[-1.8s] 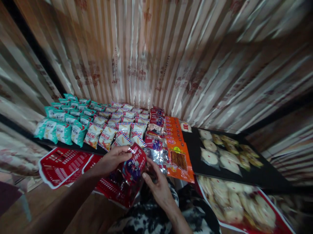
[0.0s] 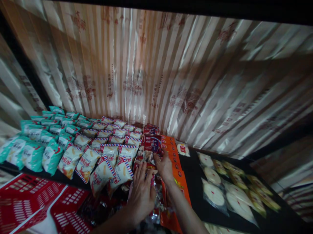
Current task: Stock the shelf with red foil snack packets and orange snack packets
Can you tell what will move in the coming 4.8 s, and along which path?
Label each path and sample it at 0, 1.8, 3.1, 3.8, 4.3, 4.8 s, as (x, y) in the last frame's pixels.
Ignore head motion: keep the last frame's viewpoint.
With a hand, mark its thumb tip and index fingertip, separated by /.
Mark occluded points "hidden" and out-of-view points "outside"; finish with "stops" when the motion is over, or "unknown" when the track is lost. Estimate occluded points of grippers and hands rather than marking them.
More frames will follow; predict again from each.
left hand: (149, 188)/(154, 171) (146, 160)/(146, 154) (148, 160)/(146, 147) outside unknown
right hand: (156, 153)/(161, 148) (157, 157)/(162, 150) (158, 160)/(160, 154) outside outside outside

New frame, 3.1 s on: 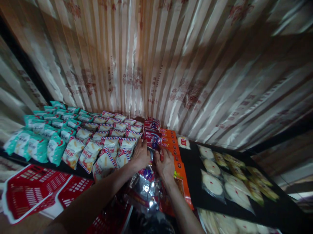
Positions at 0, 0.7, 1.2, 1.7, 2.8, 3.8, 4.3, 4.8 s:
red foil snack packet: hidden (113, 204) (112, 204) (115, 202) (136, 185) (163, 173) (171, 181) (166, 169)
left hand: (148, 152)/(146, 140) (108, 224)/(114, 226) unknown
right hand: (159, 152)/(160, 147) outside (116, 232)/(112, 224) (111, 218)/(105, 220) (131, 213)/(133, 199) (172, 185)/(171, 184) (178, 184)/(179, 184) (173, 174)/(174, 175)

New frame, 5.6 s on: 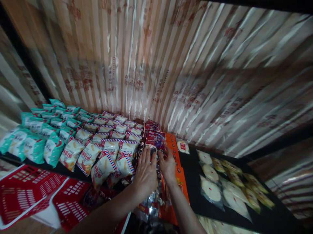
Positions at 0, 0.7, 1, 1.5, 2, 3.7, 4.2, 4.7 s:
red foil snack packet: (154, 146) (151, 139) stops
red foil snack packet: (94, 198) (94, 198) (94, 198) (94, 198) (94, 198) (94, 198) (105, 201) (73, 230)
left hand: (153, 173)/(155, 153) (152, 161)/(151, 148) (152, 157)/(151, 147) (154, 152)/(153, 145) (154, 152)/(153, 144) unknown
right hand: (160, 150)/(163, 145) (156, 146)/(158, 141) (157, 144)/(157, 140) (159, 146)/(159, 143) (167, 156)/(165, 153) (112, 198)/(113, 192) (108, 220)/(101, 224) outside/(85, 224)

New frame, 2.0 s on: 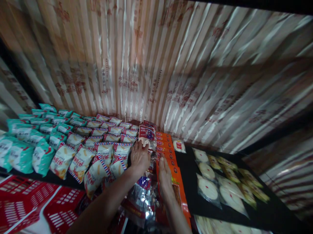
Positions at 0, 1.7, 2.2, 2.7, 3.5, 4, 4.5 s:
red foil snack packet: (87, 208) (87, 208) (97, 211) outside outside outside (141, 200)
right hand: (161, 157)/(160, 154) (108, 205)/(109, 198) (103, 228)/(96, 233) outside (123, 227)/(135, 212) (135, 219)/(138, 204) (152, 185)/(154, 178)

